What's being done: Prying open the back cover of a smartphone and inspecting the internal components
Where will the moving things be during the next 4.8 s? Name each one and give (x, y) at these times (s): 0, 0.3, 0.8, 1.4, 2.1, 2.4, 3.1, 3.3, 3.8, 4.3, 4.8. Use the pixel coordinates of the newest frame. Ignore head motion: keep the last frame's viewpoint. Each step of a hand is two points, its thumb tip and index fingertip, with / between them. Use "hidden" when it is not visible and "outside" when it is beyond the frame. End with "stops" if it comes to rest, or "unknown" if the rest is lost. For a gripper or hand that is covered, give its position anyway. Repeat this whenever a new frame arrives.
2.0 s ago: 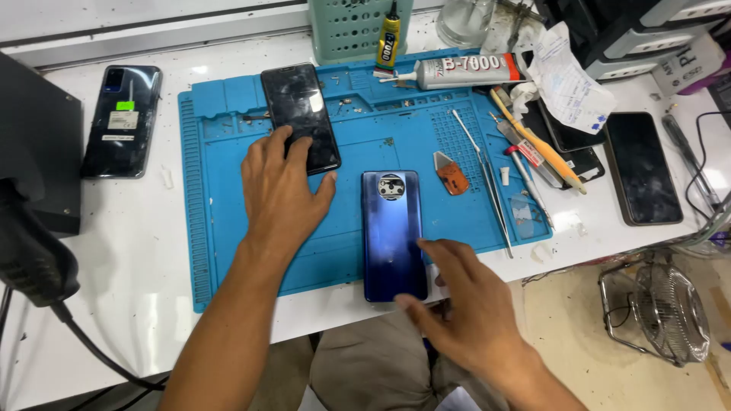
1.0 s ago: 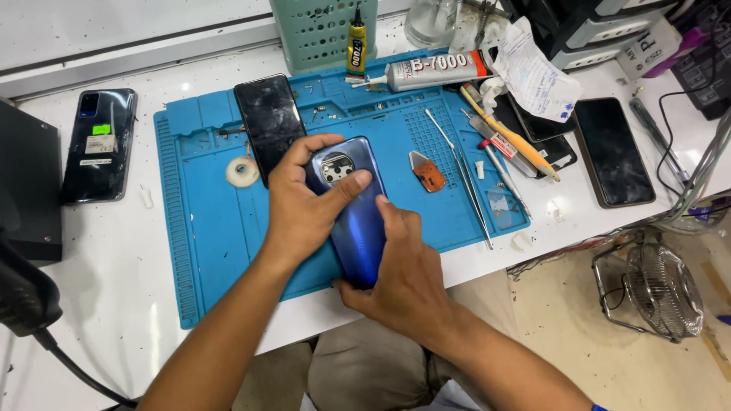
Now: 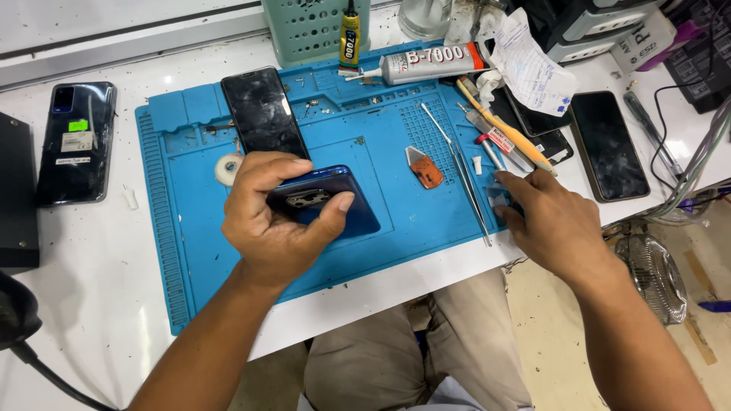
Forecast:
blue smartphone: (331, 202) (323, 204) (296, 200) (294, 213) (297, 213) (301, 215) (297, 211) (299, 214) (305, 219) (302, 215) (299, 212)
thin translucent plastic pry tool: (498, 199) (498, 196) (483, 207) (322, 195) (305, 193) (306, 192) (306, 190) (306, 191) (302, 194) (310, 191) (311, 190)
left hand: (345, 193)/(303, 168) (335, 193)/(297, 165) (293, 169)/(262, 148) (274, 182)/(266, 168) (285, 185)/(270, 165) (294, 189)/(274, 164) (299, 188)/(271, 165) (300, 192)/(276, 166) (310, 203)/(291, 170) (314, 196)/(289, 170) (317, 197)/(284, 172)
right hand: (502, 209)/(500, 176) (501, 209)/(497, 181) (483, 210)/(498, 198) (336, 199)/(328, 195) (328, 192)/(332, 201) (334, 190)/(337, 196) (333, 189)/(334, 193) (340, 189)/(340, 193) (333, 194)/(341, 198) (347, 189)/(351, 193) (346, 190)/(346, 193)

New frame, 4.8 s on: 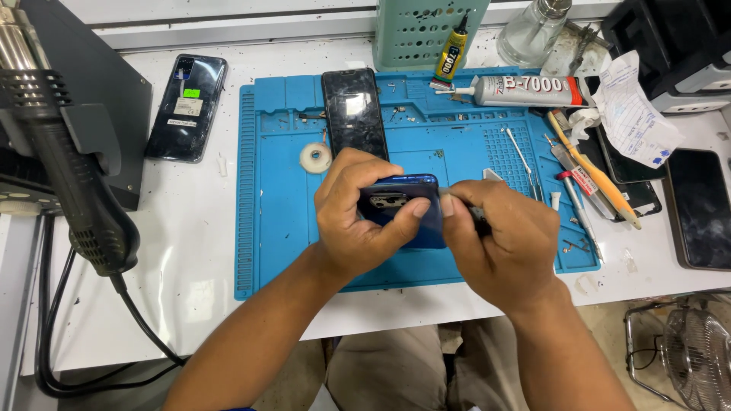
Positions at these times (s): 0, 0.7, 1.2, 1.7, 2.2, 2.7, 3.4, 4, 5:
blue smartphone: (404, 211) (412, 219) (396, 213) (391, 210) (408, 204) (430, 205) (421, 213) (409, 193) (448, 214)
thin translucent plastic pry tool: (448, 194) (446, 206) (438, 204) (438, 203) (448, 177) (450, 178) (452, 180) (451, 197) (472, 203)
left hand: (422, 201)/(396, 171) (431, 215)/(411, 180) (426, 214)/(408, 177) (426, 211)/(408, 178) (428, 195)/(430, 167) (430, 182)/(426, 174) (418, 208)/(430, 182) (426, 204)/(442, 187) (445, 217)/(453, 206)
right hand: (453, 200)/(447, 203) (459, 211)/(462, 219) (451, 212)/(460, 220) (470, 207)/(451, 215) (480, 185)/(459, 184) (482, 189)/(457, 179) (468, 189)/(459, 188) (462, 198)/(458, 209) (489, 212)/(474, 210)

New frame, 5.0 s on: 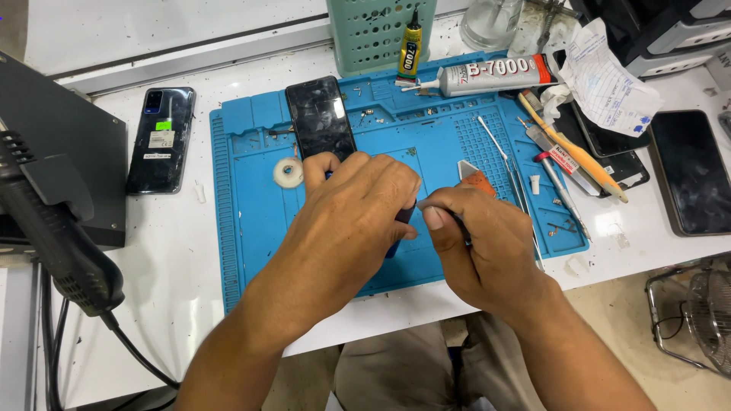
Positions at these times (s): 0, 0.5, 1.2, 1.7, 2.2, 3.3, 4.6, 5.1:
blue smartphone: (401, 219) (408, 212) hidden hidden hidden (403, 178) hidden hidden
left hand: (403, 221)/(401, 212) (394, 212)/(402, 209) (399, 170)/(408, 185) (388, 176)/(408, 188) (399, 187)/(417, 185) (392, 181)/(415, 185) (377, 193)/(404, 198) (394, 197)/(415, 196)
right hand: (437, 213)/(428, 211) (441, 211)/(434, 218) (451, 189)/(461, 216) (447, 195)/(460, 217) (447, 199)/(465, 225) (453, 202)/(451, 209) (427, 202)/(432, 217) (428, 214)/(450, 242)

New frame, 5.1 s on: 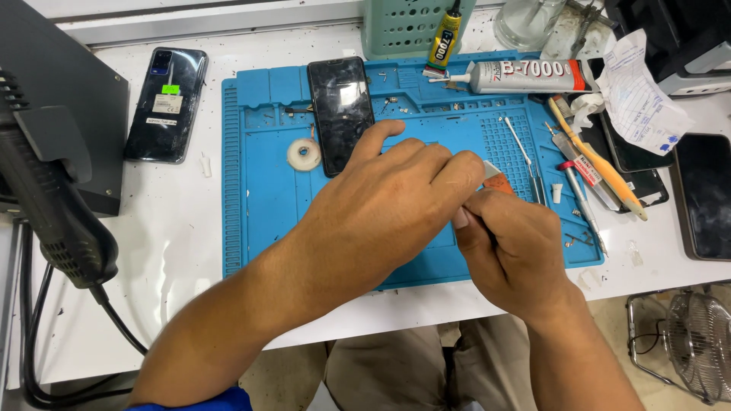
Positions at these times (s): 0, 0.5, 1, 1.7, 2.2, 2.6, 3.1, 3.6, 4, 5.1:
blue smartphone: hidden hidden (442, 206) (435, 198) (425, 204) (422, 214) (434, 232) (426, 239) (424, 241) (410, 246)
left hand: (430, 191)/(456, 192) (398, 194)/(449, 197) (445, 221)/(437, 205) (452, 184)/(444, 181) (450, 174)/(438, 184) (446, 185)/(434, 193) (462, 201)/(437, 212) (447, 221)/(440, 215) (444, 223)/(442, 216) (416, 242)/(432, 229)
right hand: (463, 213)/(481, 244) (461, 216)/(464, 236) (448, 234)/(453, 248) (445, 230)/(446, 250) (441, 225)/(441, 243) (440, 237)/(449, 257) (440, 255)/(429, 254) (437, 258)/(443, 268) (423, 264)/(442, 278) (408, 265)/(432, 281)

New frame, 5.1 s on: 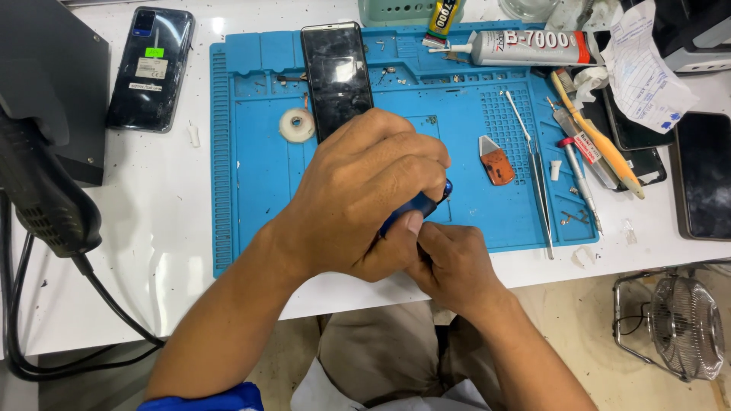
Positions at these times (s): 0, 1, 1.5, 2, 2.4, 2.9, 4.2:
blue smartphone: (409, 210) (404, 218) (407, 214) (373, 191) (452, 193) (451, 197) (429, 193)
left hand: (415, 204)/(432, 194) (445, 218)/(430, 196) (443, 194)/(430, 194) (421, 164)/(386, 165) (405, 142)/(386, 153) (412, 143)/(394, 169) (495, 210)/(498, 207)
right hand: (404, 239)/(428, 256) (403, 247)/(423, 252) (416, 251)/(414, 238) (438, 242)/(432, 247) (531, 243)/(521, 229) (522, 216)/(509, 211) (534, 222)/(516, 221)

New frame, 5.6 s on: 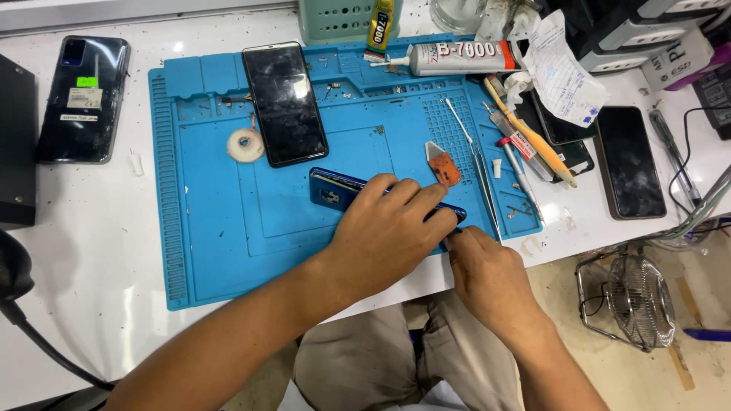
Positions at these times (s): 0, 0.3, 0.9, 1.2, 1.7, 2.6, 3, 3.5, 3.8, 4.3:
blue smartphone: (377, 200) (378, 201) (380, 209) (428, 211) (391, 186) (388, 186) (400, 179) (396, 184) (402, 181) (403, 180)
thin translucent plastic pry tool: (456, 232) (457, 234) (461, 238) (481, 232) (444, 192) (430, 177) (441, 168) (432, 178) stops
left hand: (441, 219)/(433, 221) (440, 218)/(431, 223) (443, 212)/(432, 232) (463, 235)/(428, 195) (431, 201)/(367, 155) (399, 183)/(385, 176) (394, 196)/(397, 175) (390, 207)/(393, 182) (404, 199)/(397, 182) (404, 197)/(396, 181)
right hand: (457, 246)/(455, 253) (458, 246)/(454, 253) (468, 253)/(472, 253) (516, 248)/(497, 214) (464, 196)/(430, 170) (440, 175)/(431, 174) (452, 176)/(441, 167) (441, 178)/(434, 179) (453, 180)/(446, 195) (447, 186)/(440, 193)

